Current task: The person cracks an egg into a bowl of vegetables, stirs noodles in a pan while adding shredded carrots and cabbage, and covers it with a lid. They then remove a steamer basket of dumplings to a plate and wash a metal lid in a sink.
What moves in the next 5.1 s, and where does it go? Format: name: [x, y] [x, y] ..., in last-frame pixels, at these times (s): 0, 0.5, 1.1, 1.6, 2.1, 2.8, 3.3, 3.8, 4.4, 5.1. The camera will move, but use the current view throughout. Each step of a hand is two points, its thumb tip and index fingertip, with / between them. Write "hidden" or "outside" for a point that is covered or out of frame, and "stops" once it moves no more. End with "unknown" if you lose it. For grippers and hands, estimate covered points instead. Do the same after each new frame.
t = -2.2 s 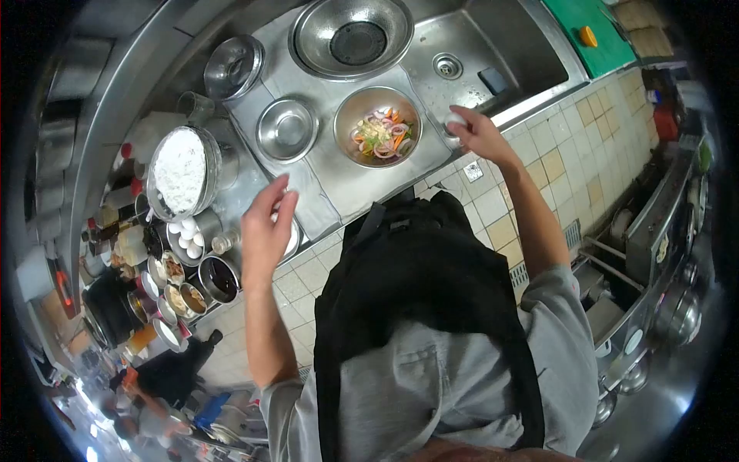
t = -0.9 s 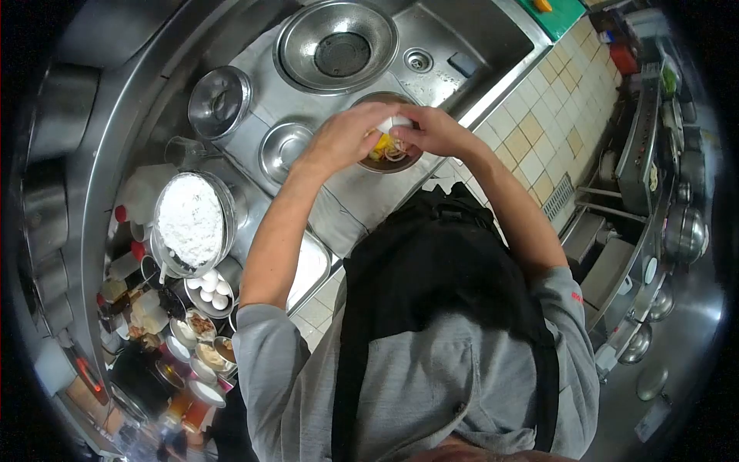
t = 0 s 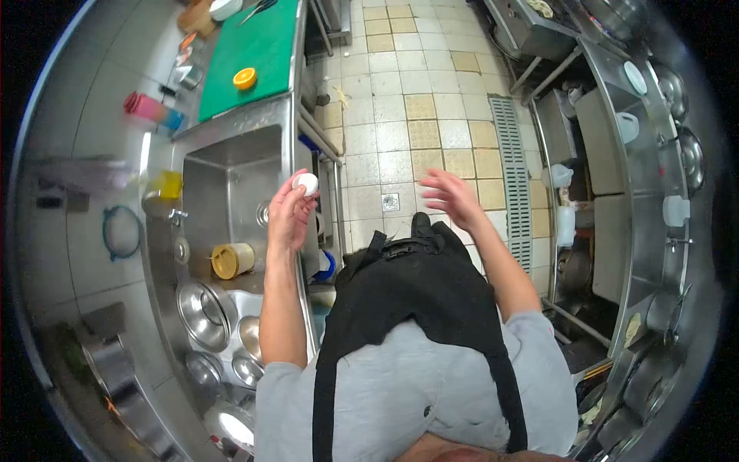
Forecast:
white egg: [306, 184] [345, 103] hidden hidden hidden hidden hidden hidden hidden hidden
left hand: [301, 186]/[304, 172] [344, 100]/[347, 100] [294, 71]/[299, 70] [358, 122]/[357, 135] [406, 60]/[400, 71] [484, 79]/[485, 76] [517, 104]/[517, 99] [605, 229]/[601, 226] [578, 376]/[570, 373] [551, 449]/[563, 441]
right hand: [440, 174]/[430, 172] [470, 144]/[464, 146] [443, 106]/[447, 115] [459, 115]/[463, 120] [466, 243]/[464, 249] [516, 246]/[514, 249] [542, 247]/[536, 253] [501, 288]/[493, 293] [441, 366]/[436, 362] [437, 429]/[434, 425]

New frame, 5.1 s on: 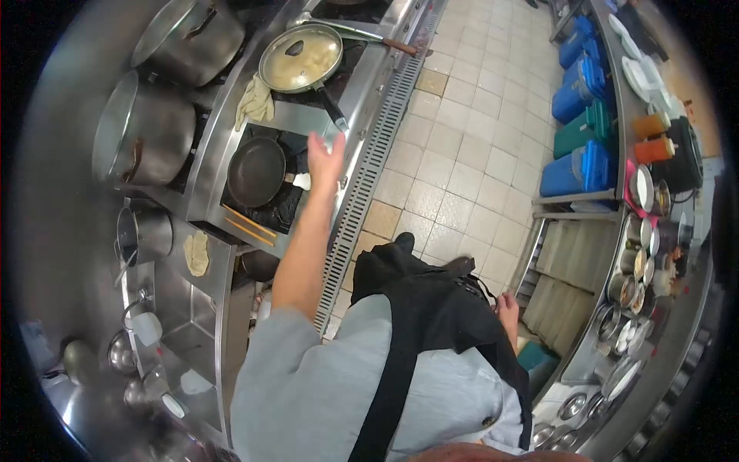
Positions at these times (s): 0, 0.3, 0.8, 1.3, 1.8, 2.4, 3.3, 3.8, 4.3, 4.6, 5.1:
glass pan lid: [300, 57] [300, 57] [300, 57] [300, 57] [307, 53] [211, 6] [139, 71] [171, 11] stops
left hand: [339, 136]/[311, 132] [348, 98]/[348, 108] [366, 93]/[361, 97] [355, 99]/[352, 114] [304, 46]/[298, 44] [178, 8]/[161, 8] [125, 74]/[116, 75] [119, 42]/[108, 40] [309, 11]/[289, 27] [363, 77]/[359, 92] [356, 81]/[338, 98]
right hand: [500, 296]/[500, 293] [504, 280]/[504, 279] [564, 156]/[563, 155] [511, 181]/[510, 179] [512, 151]/[512, 151] [514, 166]/[512, 165] [471, 128]/[474, 127] [476, 105]/[481, 104] [497, 90]/[496, 91] [500, 81]/[499, 83] [385, 38]/[376, 29]

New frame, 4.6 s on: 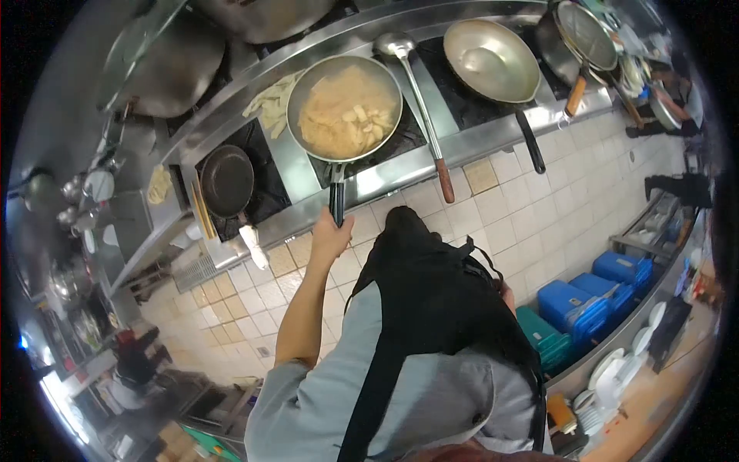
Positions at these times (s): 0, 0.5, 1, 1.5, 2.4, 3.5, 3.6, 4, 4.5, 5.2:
steel ladle with dark brown handle: [421, 110] [421, 110] [454, 109] [424, 142] [429, 132] [399, 134] [400, 119] [399, 130] [421, 146] [437, 105]
left hand: [353, 214]/[340, 218] [337, 219]/[318, 207] [323, 251]/[304, 244] [335, 239]/[321, 222] [324, 270]/[307, 263] [305, 259]/[288, 248] [305, 262]/[289, 252] [310, 259]/[292, 248] [319, 241]/[296, 223] [317, 289]/[303, 277]
right hand: [492, 286]/[494, 281] [436, 170]/[443, 147] [465, 162]/[462, 150] [467, 198]/[462, 175] [480, 174]/[470, 154] [451, 178]/[441, 156] [443, 171]/[434, 149] [446, 178]/[437, 158] [473, 201]/[465, 174] [451, 165]/[456, 143]

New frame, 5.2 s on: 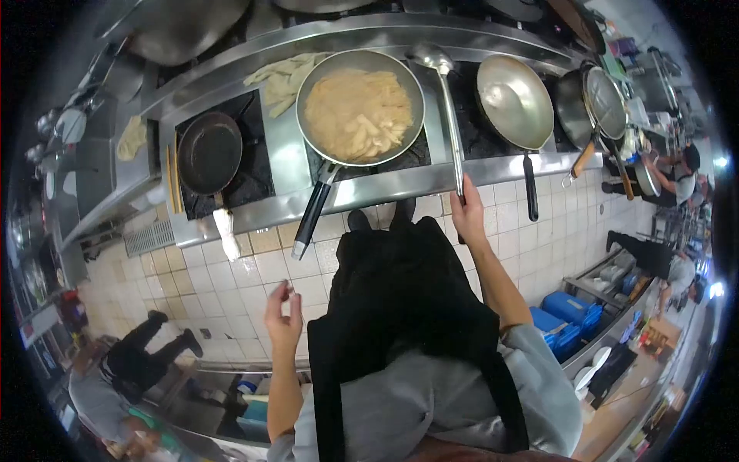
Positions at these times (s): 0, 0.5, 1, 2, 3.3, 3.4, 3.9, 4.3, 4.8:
orange long-nosed lighter: hidden hidden outside outside [412, 428] [401, 423] [261, 304] [229, 254] [229, 243]
left hand: [295, 296]/[282, 281] [316, 334]/[295, 323] [387, 419]/[373, 421] outside [384, 403]/[358, 397] [362, 399]/[337, 390] [263, 273]/[265, 266] [271, 229]/[262, 226] [265, 228]/[268, 232]
right hand: [454, 194]/[465, 174] [444, 185]/[459, 158] [379, 260]/[363, 258] [414, 387]/[406, 384] [406, 390]/[388, 379] [400, 383]/[380, 369] [300, 283]/[287, 260] [266, 244]/[254, 220] [261, 236]/[252, 213]

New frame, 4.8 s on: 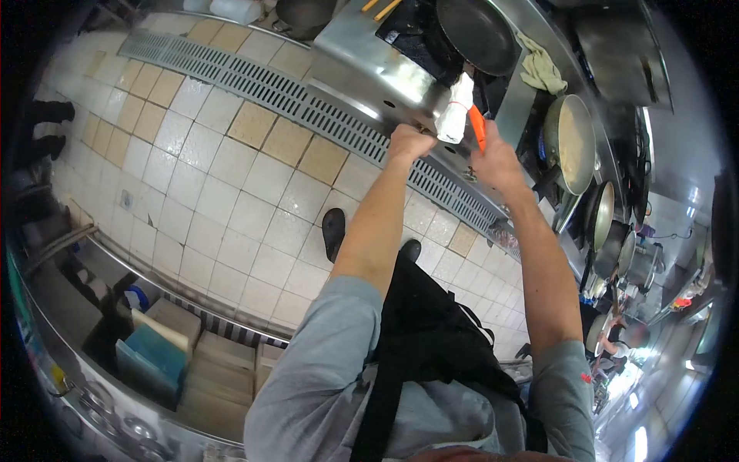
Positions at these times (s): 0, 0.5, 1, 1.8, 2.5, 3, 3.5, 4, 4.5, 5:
orange long-nosed lighter: [477, 124] [476, 122] [475, 132] [461, 426] outside hidden hidden hidden hidden hidden
left hand: [433, 141]/[425, 147] [429, 144]/[423, 150] [435, 151]/[410, 139] [453, 393]/[425, 364] outside unknown
right hand: [479, 151]/[486, 124] [483, 146]/[487, 121] [475, 162]/[486, 136] [455, 350]/[436, 328] [447, 344]/[431, 333] unknown

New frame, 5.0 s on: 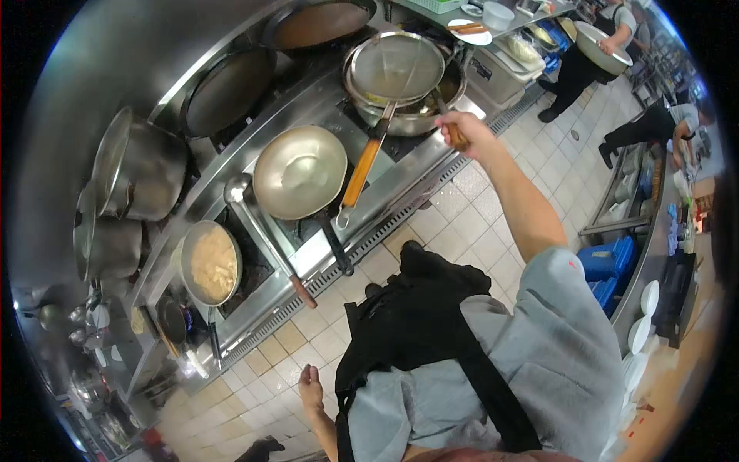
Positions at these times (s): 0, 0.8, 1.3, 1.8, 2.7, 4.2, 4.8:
steel ladle with light wooden handle: [445, 112] [436, 34] [350, 39] [342, 39] [326, 50] [161, 341] [285, 186]
left hand: [314, 369]/[310, 366] [357, 365]/[346, 368] [410, 394]/[410, 396] [415, 394]/[419, 395] [408, 384]/[405, 389] [334, 398]/[342, 395] [314, 384]/[324, 382]
right hand: [442, 115]/[442, 121] [458, 76]/[445, 62] [362, 56]/[365, 56] [353, 49]/[358, 49] [363, 40]/[341, 56] [176, 342]/[177, 340] [323, 250]/[314, 215]

